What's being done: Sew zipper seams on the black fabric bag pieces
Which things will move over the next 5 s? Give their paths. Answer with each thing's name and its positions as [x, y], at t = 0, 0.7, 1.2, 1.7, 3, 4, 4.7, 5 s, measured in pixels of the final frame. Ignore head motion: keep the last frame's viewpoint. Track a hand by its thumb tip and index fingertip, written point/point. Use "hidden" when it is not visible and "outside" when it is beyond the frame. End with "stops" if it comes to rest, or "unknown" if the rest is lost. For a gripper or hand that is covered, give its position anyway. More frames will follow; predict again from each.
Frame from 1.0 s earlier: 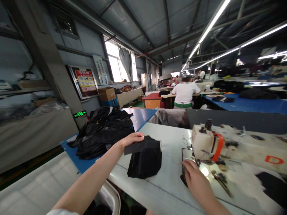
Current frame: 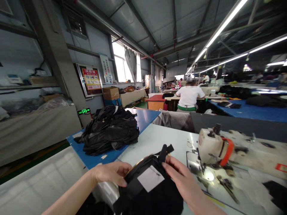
black fabric bag piece with zipper and white label: [152, 190] [163, 214] outside outside outside outside outside outside
left hand: [128, 188]/[134, 180] outside unknown
right hand: [162, 162]/[165, 171] outside/[182, 201] outside outside outside unknown

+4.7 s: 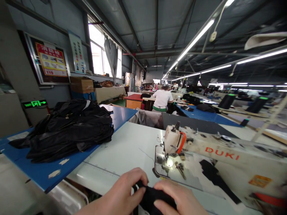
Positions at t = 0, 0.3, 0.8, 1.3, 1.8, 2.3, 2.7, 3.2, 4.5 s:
black fabric bag piece with zipper and white label: [152, 199] [153, 199] [153, 199] [150, 195] [123, 196] [128, 155] [136, 165] [136, 166] [146, 158]
left hand: [141, 189]/[148, 190] [143, 187]/[151, 190] [144, 189]/[151, 191] [142, 185]/[149, 188] [130, 160]/[131, 165] [149, 160]/[149, 161] [157, 163]/[158, 164] [158, 162]/[159, 163] [164, 155]/[165, 154]
right hand: [160, 202]/[155, 198] [161, 195]/[151, 198] [160, 192]/[152, 196] unknown

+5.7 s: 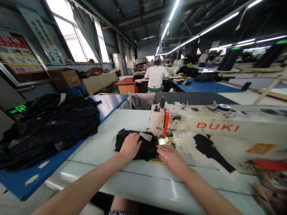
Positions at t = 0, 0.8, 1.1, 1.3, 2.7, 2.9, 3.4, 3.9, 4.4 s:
left hand: [141, 141]/[142, 138] [150, 139]/[149, 140] [145, 137]/[147, 139] [147, 139]/[149, 140] [156, 148]/[156, 148] [156, 147]/[157, 148] [155, 147]/[157, 148] [155, 149]/[157, 149] [154, 153]/[158, 151]
right hand: [160, 154]/[157, 155] [160, 154]/[156, 153] [161, 154]/[155, 153] [162, 156]/[155, 155] [161, 160]/[154, 158] [161, 160]/[154, 157] [161, 159]/[154, 156] [163, 164]/[155, 159] [162, 164]/[154, 160]

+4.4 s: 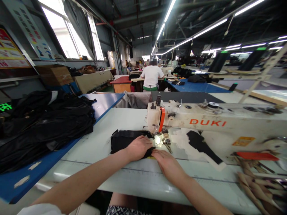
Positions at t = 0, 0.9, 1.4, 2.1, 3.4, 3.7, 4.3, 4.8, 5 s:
black fabric bag piece with zipper and white label: [131, 143] [131, 143] [131, 142] [132, 137] [107, 175] outside outside [139, 213] outside
left hand: [151, 149]/[155, 147] [151, 153]/[155, 147] [151, 152]/[155, 146] [151, 143]/[155, 139] [82, 157]/[86, 156] [104, 185]/[107, 189] [141, 191]/[143, 197] [134, 189]/[138, 191] [125, 197]/[136, 194]
right hand: [158, 159]/[151, 156] [158, 150]/[154, 151] [158, 150]/[154, 150] [159, 147]/[156, 148] [120, 164]/[123, 165] outside/[119, 184] [147, 206]/[148, 206] [151, 192]/[154, 200] [150, 201]/[147, 204]

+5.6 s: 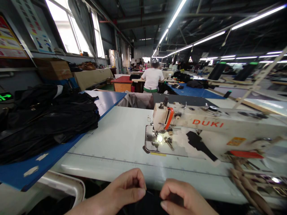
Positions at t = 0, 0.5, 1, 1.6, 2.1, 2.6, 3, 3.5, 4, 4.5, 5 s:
black fabric bag piece with zipper and white label: [150, 205] [122, 194] [129, 144] [133, 142] [134, 139] [134, 139] [137, 134] [137, 134] stops
left hand: [146, 192]/[142, 192] [121, 165]/[119, 172] [152, 142]/[151, 142] [154, 140]/[153, 139] [153, 144]/[160, 141] [149, 142]/[155, 140] [152, 136]/[157, 136] [152, 137]/[157, 136] [153, 137]/[158, 137] [148, 141]/[145, 135] [154, 142]/[155, 144]
right hand: [164, 205]/[165, 208] [136, 186]/[137, 188] [150, 150]/[152, 150] [156, 154]/[152, 154] [157, 155]/[151, 152] [158, 152]/[152, 148] [159, 146]/[155, 143] [160, 146]/[156, 145] [161, 146]/[157, 146] [162, 146]/[158, 147] [163, 148]/[159, 149]

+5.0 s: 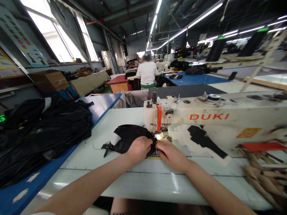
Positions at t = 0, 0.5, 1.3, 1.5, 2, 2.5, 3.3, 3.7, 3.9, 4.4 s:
black fabric bag piece with zipper and white label: [132, 139] [132, 139] [132, 137] [133, 137] [132, 137] [132, 138] [132, 136] [132, 136] [131, 135] [132, 133]
left hand: [150, 145]/[152, 147] [154, 146]/[155, 146] [152, 145]/[154, 144] [150, 145]/[154, 143] [152, 146]/[154, 144] [150, 146]/[155, 142] [150, 144]/[155, 141] [148, 144]/[155, 140] [148, 142]/[155, 138] [149, 138]/[154, 137]
right hand: [160, 151]/[155, 153] [160, 151]/[156, 154] [161, 151]/[156, 153] [161, 151]/[156, 152] [161, 147]/[155, 147] [159, 146]/[154, 144] [160, 146]/[154, 145] [160, 146]/[155, 146] [161, 146]/[156, 146] [161, 145]/[156, 143]

